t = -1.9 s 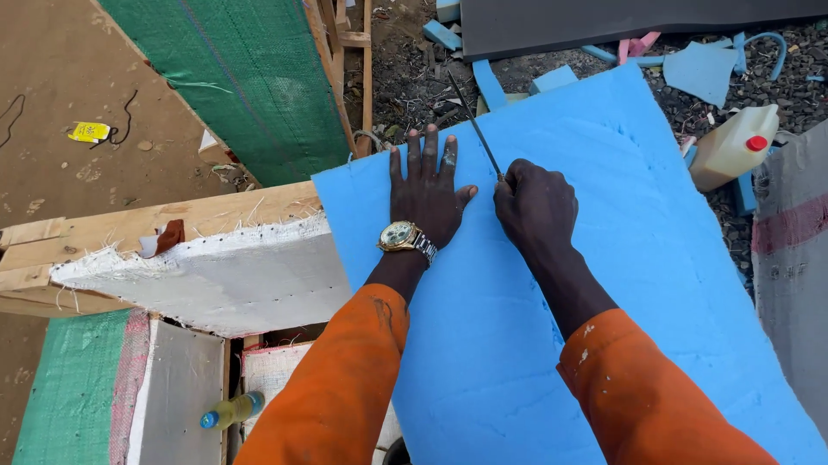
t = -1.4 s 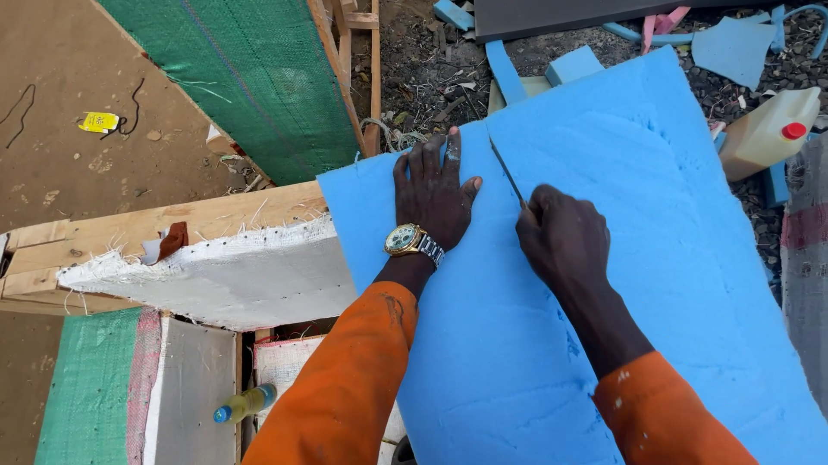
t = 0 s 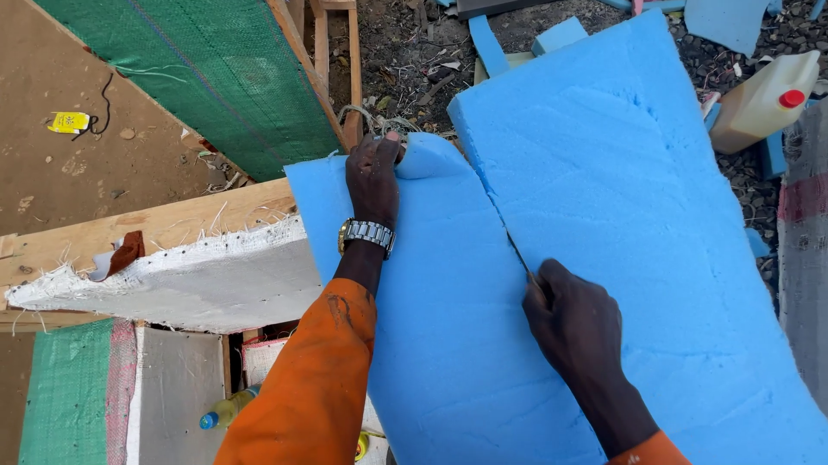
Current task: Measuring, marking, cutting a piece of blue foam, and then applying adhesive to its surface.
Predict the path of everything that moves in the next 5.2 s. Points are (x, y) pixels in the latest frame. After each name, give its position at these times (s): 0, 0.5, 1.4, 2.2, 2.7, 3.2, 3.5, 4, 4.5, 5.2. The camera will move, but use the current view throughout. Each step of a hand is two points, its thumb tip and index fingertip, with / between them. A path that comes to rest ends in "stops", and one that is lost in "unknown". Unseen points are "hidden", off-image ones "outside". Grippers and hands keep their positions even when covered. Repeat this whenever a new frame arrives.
hacksaw blade knife: (520, 256) (524, 266) (595, 414) (575, 393) (587, 426) outside outside outside outside outside
long blue foam piece: (453, 368) (447, 372) (450, 375) (455, 376) (455, 370) (453, 363) (451, 359) (449, 363) (455, 361) (464, 383)
left hand: (393, 136)/(401, 162) (397, 139)/(391, 166) (392, 137)/(374, 166) (388, 138)/(369, 165) (434, 164)/(396, 129) unknown
right hand: (537, 291)/(549, 309) (544, 305)/(560, 325) (620, 464)/outside (592, 427)/(613, 452) outside outside outside outside outside outside

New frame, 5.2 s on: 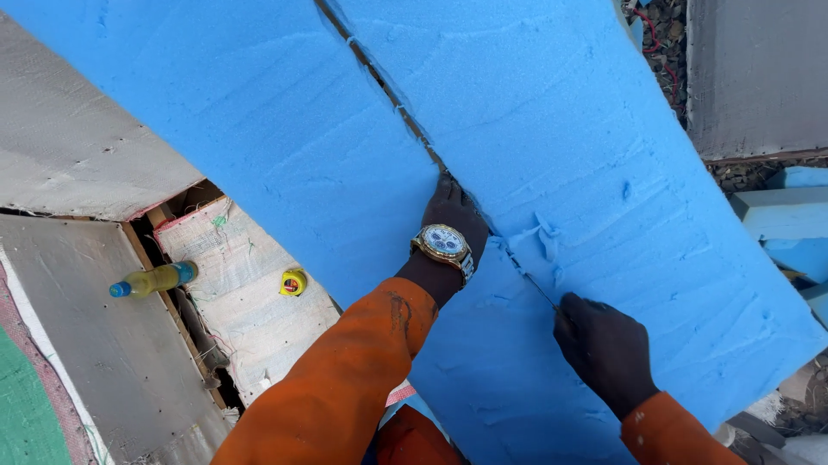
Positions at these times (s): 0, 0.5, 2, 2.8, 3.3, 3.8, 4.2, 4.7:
hacksaw blade knife: (540, 291) (617, 386) (632, 412) (660, 453) (672, 458) (641, 427) outside outside
long blue foam piece: (304, 136) (316, 154) (344, 212) (352, 215) (360, 224) (350, 227) (343, 224) (349, 232)
left hand: (472, 238)/(469, 218) (506, 301)/(484, 234) (501, 284)/(492, 295) (519, 294)/(506, 284) (555, 315)/(526, 313) (545, 320)/(528, 304) (531, 321)/(530, 299) (523, 318)/(532, 294)
right hand: (560, 322)/(572, 332) (647, 423)/(657, 434) (654, 443)/(654, 427) outside outside (658, 457)/(667, 460) outside outside

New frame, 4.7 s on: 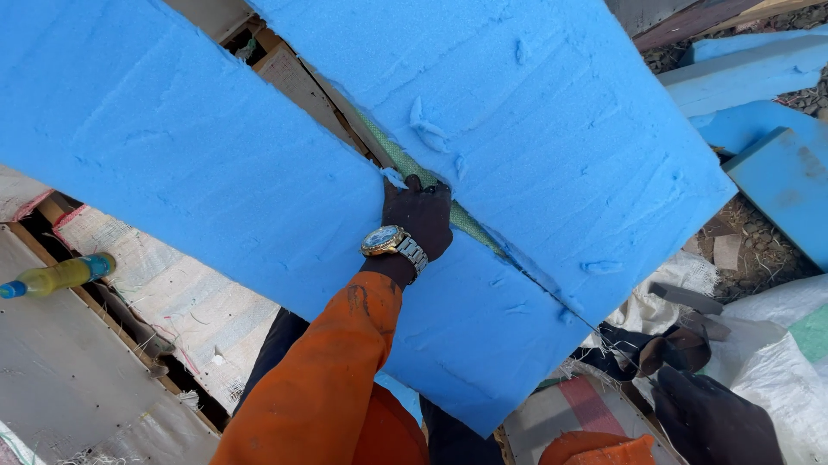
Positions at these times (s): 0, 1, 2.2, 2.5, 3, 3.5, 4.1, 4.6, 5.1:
hacksaw blade knife: (618, 351) (587, 315) (614, 345) (592, 327) (634, 370) (672, 341) (624, 338) (599, 317) (700, 354)
long blue foam piece: (220, 161) (216, 171) (225, 184) (227, 189) (226, 189) stops
left hand: (433, 222)/(441, 198) (429, 219)/(440, 182) (434, 217)/(442, 188) (434, 218)/(438, 196) (445, 217)/(443, 197) (482, 213)/(446, 185) (481, 211)/(441, 225) (482, 209)/(442, 228) (478, 196)/(448, 196)
right hand: (645, 388)/(654, 367) (610, 347)/(615, 339) (648, 386)/(649, 373) (628, 363)/(632, 360) (670, 411)/(674, 398) (671, 406)/(684, 401) (663, 380)/(661, 360) (626, 344)/(630, 345) (707, 399)/(727, 403)

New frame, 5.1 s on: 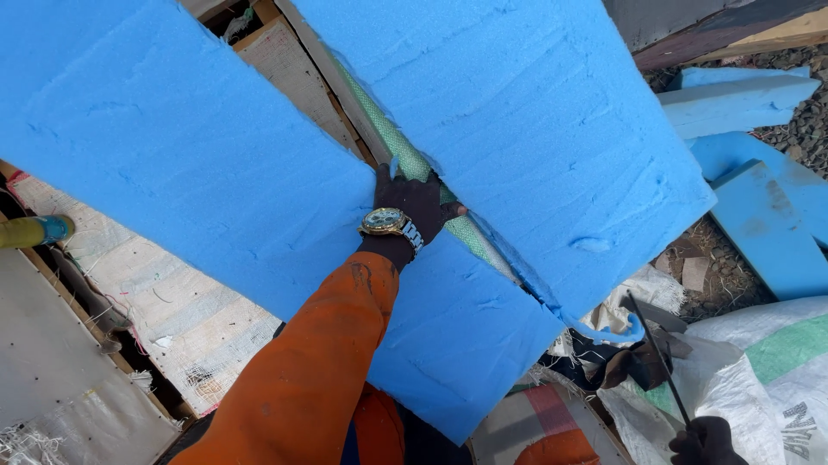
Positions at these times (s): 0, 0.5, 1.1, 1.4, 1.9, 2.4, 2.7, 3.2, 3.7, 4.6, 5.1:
hacksaw blade knife: (664, 368) (487, 197) (473, 200) (466, 201) (462, 204) (471, 196) (470, 209) (468, 233) (336, 304) (305, 292) (297, 240)
long blue foam piece: (194, 155) (188, 158) (189, 152) (187, 150) (186, 147) (156, 186) (160, 194) (161, 195) outside outside outside
left hand: (464, 192)/(434, 190) (449, 218)/(421, 201) (447, 217)/(426, 194) (445, 213)/(427, 188) (441, 210)/(429, 180) (417, 241)/(406, 206) (294, 349)/(243, 307) (295, 338)/(294, 309) (167, 450)/(138, 415) outside outside
right hand: (667, 412)/(685, 417) (491, 264)/(489, 272) (480, 262)/(488, 266) (480, 262)/(489, 261) (479, 262)/(486, 263) (463, 268)/(477, 267) (432, 281)/(460, 271) (428, 330)/(450, 320) (311, 386)/(316, 355) (234, 384)/(254, 343) (226, 322)/(251, 285)

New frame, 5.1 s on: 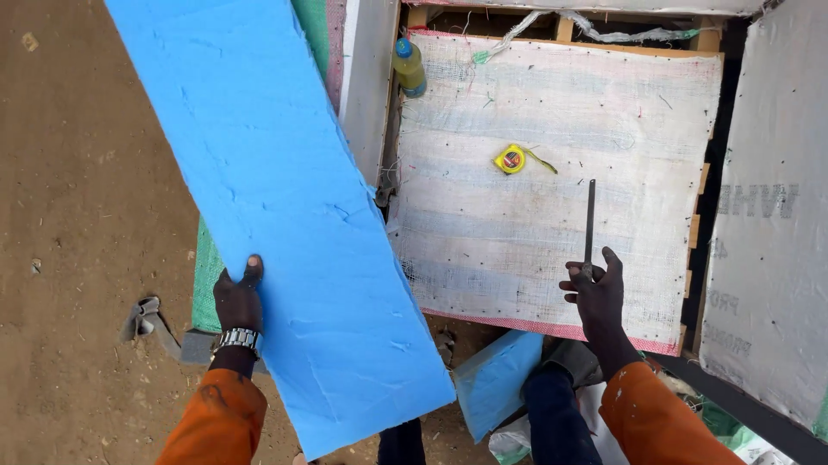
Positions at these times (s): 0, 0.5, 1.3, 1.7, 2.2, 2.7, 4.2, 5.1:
hacksaw blade knife: (590, 235) (557, 230) (543, 234) stops
long blue foam piece: (265, 174) (278, 171) (257, 139) (259, 118) (227, 67) (235, 73) (194, 44) (153, 22)
left hand: (255, 252)/(253, 266) (257, 247)/(246, 257) (284, 249)/(259, 252) (295, 250)/(277, 259) (312, 250)/(282, 237) (308, 248)/(302, 229) (41, 56)/(85, 68) (160, 79)/(115, 4)
right hand: (573, 269)/(605, 254) (469, 268)/(502, 248) (250, 239)/(292, 200) (249, 236)/(284, 198) (256, 226)/(279, 186) (268, 224)/(290, 185) (319, 338)/(356, 315) (171, 207)/(153, 141)

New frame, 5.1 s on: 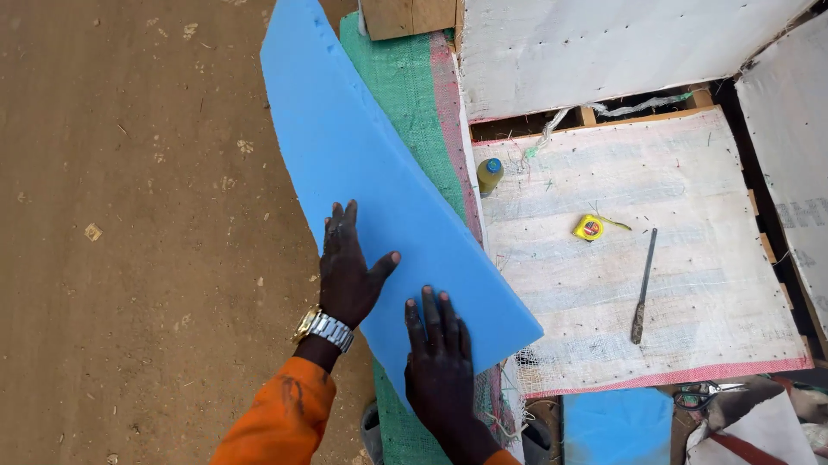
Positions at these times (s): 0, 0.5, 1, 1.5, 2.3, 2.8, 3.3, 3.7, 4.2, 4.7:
long blue foam piece: (382, 207) (347, 152) (329, 113) (326, 127) (340, 206) (326, 233) (324, 217) (321, 212) (328, 227) (311, 240)
small glue bottle with blue cap: (489, 176) (489, 176) (489, 176) (521, 173) (641, 405) outside outside outside outside outside
left hand: (395, 250)/(346, 201) (440, 173)/(390, 130) (442, 164)/(396, 121) (438, 175)/(391, 131) (389, 225)/(368, 166) (425, 332)/(390, 260) (423, 356)/(400, 261) (397, 367)/(398, 265) (413, 356)/(379, 292) (399, 387)/(378, 288)
right hand: (403, 359)/(400, 304) (421, 329)/(432, 287) (513, 156)/(512, 188) (531, 176)/(512, 177) (635, 421)/(621, 384) outside outside outside outside outside

